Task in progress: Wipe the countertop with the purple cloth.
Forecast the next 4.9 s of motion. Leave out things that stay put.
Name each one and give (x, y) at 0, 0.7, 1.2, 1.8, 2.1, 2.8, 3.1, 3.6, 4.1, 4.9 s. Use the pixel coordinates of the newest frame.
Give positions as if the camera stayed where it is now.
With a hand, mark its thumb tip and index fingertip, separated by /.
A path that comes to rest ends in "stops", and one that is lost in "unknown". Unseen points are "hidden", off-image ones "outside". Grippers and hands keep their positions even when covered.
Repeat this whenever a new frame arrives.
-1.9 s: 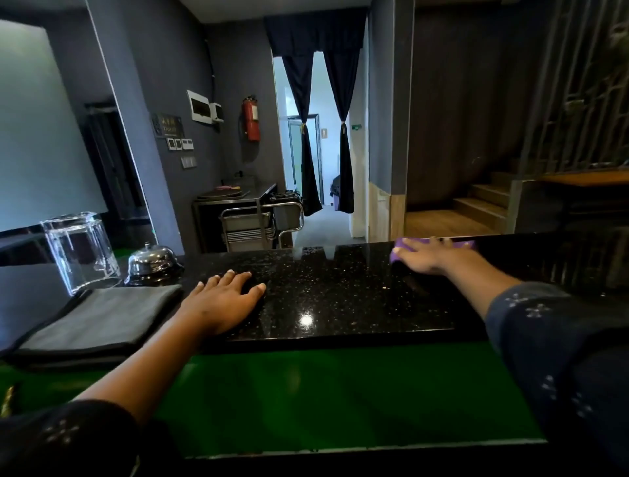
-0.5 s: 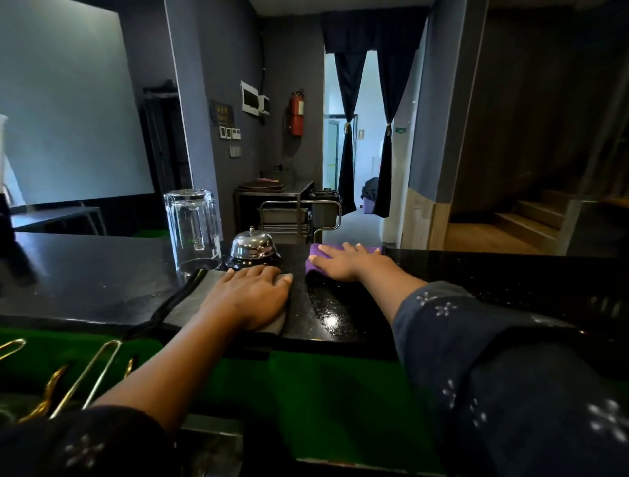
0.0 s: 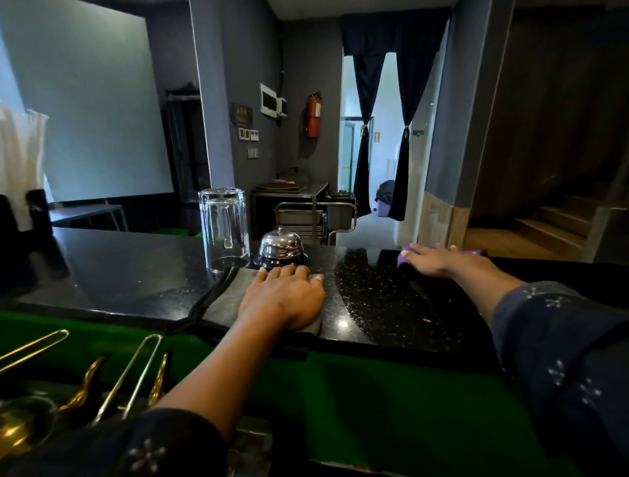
purple cloth: (437, 258) (357, 269) (379, 315) (544, 317) (538, 357) (444, 262) (554, 265) (495, 294) outside outside
left hand: (319, 272)/(308, 268) (316, 272)/(305, 268) (319, 272)/(306, 268) (319, 274)/(307, 270) (338, 273)/(328, 246) (414, 283)/(401, 264) (414, 283)/(401, 265) (414, 283)/(400, 266) (415, 285)/(400, 268) (592, 311)/(545, 285)
right hand: (393, 244)/(407, 243) (326, 268)/(333, 253) (341, 310)/(344, 283) (491, 308)/(492, 285) (485, 337)/(475, 302) (416, 258)/(419, 247) (512, 258)/(518, 250) (458, 288)/(453, 271) (593, 323)/(577, 298) outside

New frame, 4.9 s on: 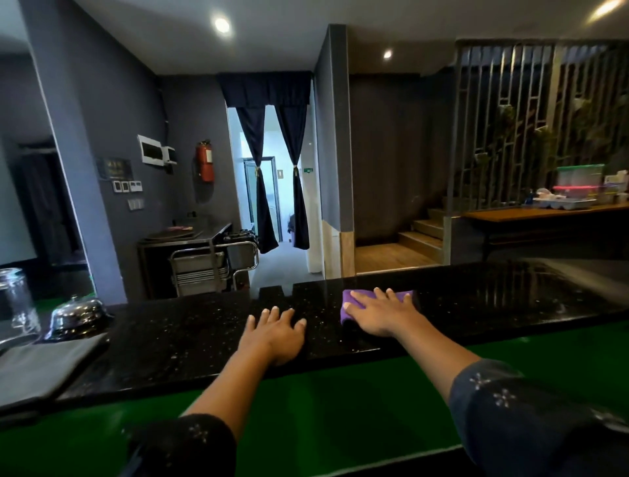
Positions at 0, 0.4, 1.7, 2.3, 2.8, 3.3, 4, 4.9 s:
purple cloth: (376, 305) (387, 322) (392, 285) (466, 310) (394, 323) (315, 341) (220, 327) (270, 292)
left hand: (302, 319)/(291, 304) (303, 318)/(291, 305) (301, 317)/(291, 302) (302, 320)/(290, 306) (300, 317)/(290, 304) (193, 322)/(174, 307) (170, 328)/(164, 316) (166, 326)/(168, 315)
right hand: (345, 303)/(354, 288) (355, 321)/(359, 301) (365, 286)/(369, 274) (439, 308)/(437, 293) (363, 323)/(364, 303) (280, 337)/(284, 316) (178, 332)/(196, 312) (238, 293)/(251, 282)

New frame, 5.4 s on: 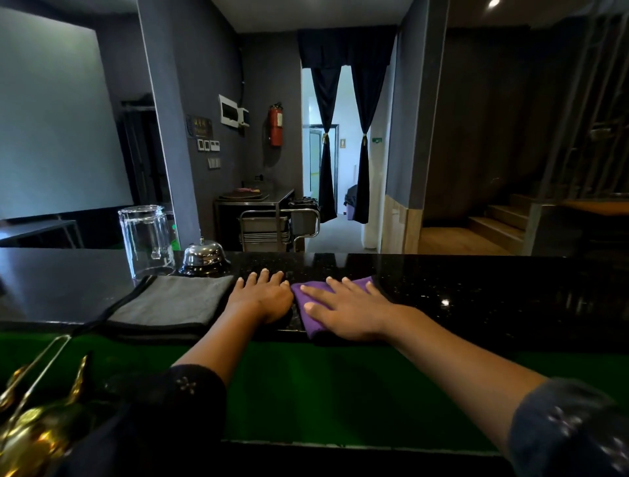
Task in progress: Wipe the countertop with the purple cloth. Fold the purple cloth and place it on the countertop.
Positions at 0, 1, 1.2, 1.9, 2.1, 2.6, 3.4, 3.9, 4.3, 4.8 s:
purple cloth: (336, 304) (450, 286) (448, 288) (370, 307) (367, 307) (373, 311) (376, 332) outside outside outside
left hand: (285, 281)/(278, 268) (284, 282)/(278, 267) (284, 282)/(278, 268) (295, 290)/(301, 277) (311, 289)/(302, 283) (354, 300)/(337, 291) (348, 345)/(321, 318) outside outside outside
right hand: (305, 304)/(302, 282) (417, 281)/(422, 267) (410, 284)/(417, 268) (329, 301)/(337, 283) (369, 295)/(379, 275) (395, 301)/(409, 292) (470, 321)/(459, 297) outside outside outside

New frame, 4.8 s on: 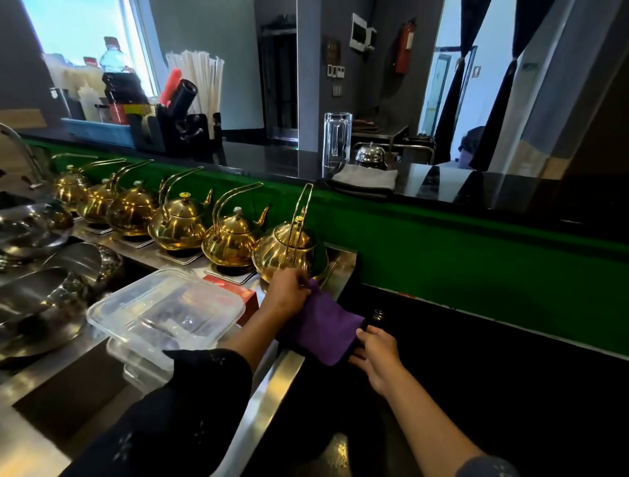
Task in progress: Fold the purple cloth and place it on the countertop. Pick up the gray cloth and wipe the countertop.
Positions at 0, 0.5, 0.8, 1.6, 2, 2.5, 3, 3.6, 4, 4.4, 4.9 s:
purple cloth: (322, 324) (327, 330) (324, 324) (308, 324) (308, 324) (308, 324) (308, 324) hidden hidden hidden hidden
gray cloth with black trim: (364, 179) (364, 179) (364, 179) (364, 179) (364, 179) (365, 180) (402, 175) (426, 188) (421, 174) (425, 174) (428, 189)
left hand: (306, 289)/(308, 282) (323, 308)/(325, 299) (322, 304)/(317, 291) (348, 228)/(344, 225) (354, 156)/(352, 158) (354, 171)/(338, 165) (388, 152)/(378, 139) (367, 168)/(358, 159) (367, 172)/(360, 162) (368, 173)/(361, 163) (380, 173)/(370, 169)
right hand: (356, 334)/(352, 325) (345, 339)/(351, 332) (353, 326)/(359, 319) (369, 244)/(369, 238) (379, 160)/(381, 155) (385, 173)/(392, 166) (429, 165)/(433, 152) (399, 175)/(404, 167) (396, 166)/(404, 160) (401, 166)/(407, 161) (400, 181)/(403, 173)

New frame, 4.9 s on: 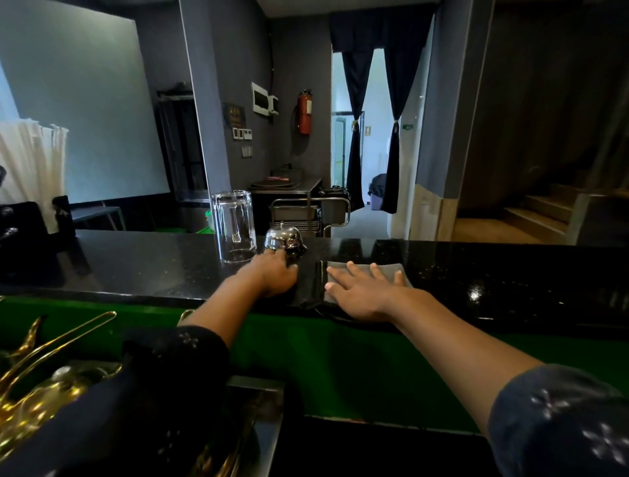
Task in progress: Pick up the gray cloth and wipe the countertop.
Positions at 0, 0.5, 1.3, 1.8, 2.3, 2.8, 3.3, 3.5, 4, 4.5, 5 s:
gray cloth with black trim: (364, 286) (347, 247) (346, 275) (341, 287) (508, 282) (399, 301) (382, 255) (386, 246) (409, 258) (518, 276) (444, 296)
left hand: (299, 269)/(285, 261) (301, 265)/(292, 255) (299, 271)/(290, 254) (294, 265)/(289, 256) (300, 265)/(290, 254) (307, 267)/(296, 253) (340, 264)/(327, 249) stops
right hand: (326, 282)/(328, 264) (313, 241)/(323, 232) (312, 272)/(312, 255) (304, 279)/(306, 264) (465, 272)/(470, 258) (364, 293)/(361, 273) (353, 250)/(358, 238) (360, 245)/(362, 235) (379, 253)/(385, 242) (481, 268)/(483, 256) (411, 290)/(403, 270)

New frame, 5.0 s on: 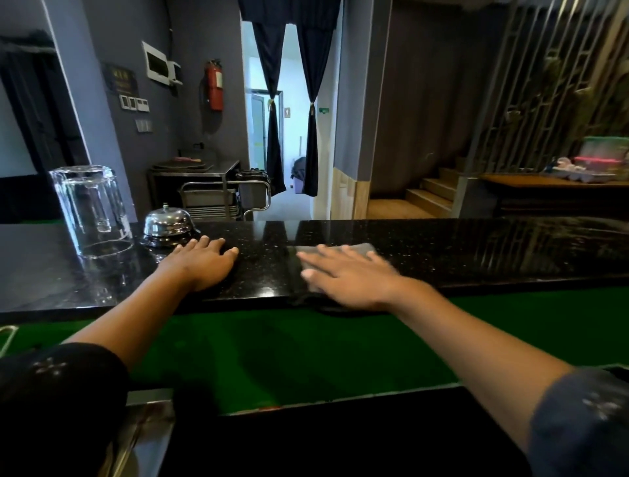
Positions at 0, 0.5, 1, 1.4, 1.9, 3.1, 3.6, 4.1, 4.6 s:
gray cloth with black trim: (337, 272) (298, 256) (348, 250) (358, 267) (358, 249) (404, 232) (395, 261) (427, 259) (480, 264)
left hand: (234, 249)/(220, 236) (235, 248)/(221, 234) (236, 248)/(223, 234) (271, 247)/(252, 234) (308, 252)/(293, 236) (307, 251)/(292, 236) (305, 252)/(289, 238) (305, 251)/(290, 238) (359, 266)/(351, 262)
right hand: (303, 270)/(298, 250) (257, 252)/(264, 236) (315, 244)/(318, 231) (321, 264)/(320, 245) (323, 246)/(322, 231) (377, 229)/(376, 220) (365, 260)/(357, 243) (392, 252)/(390, 237) (449, 257)/(438, 242)

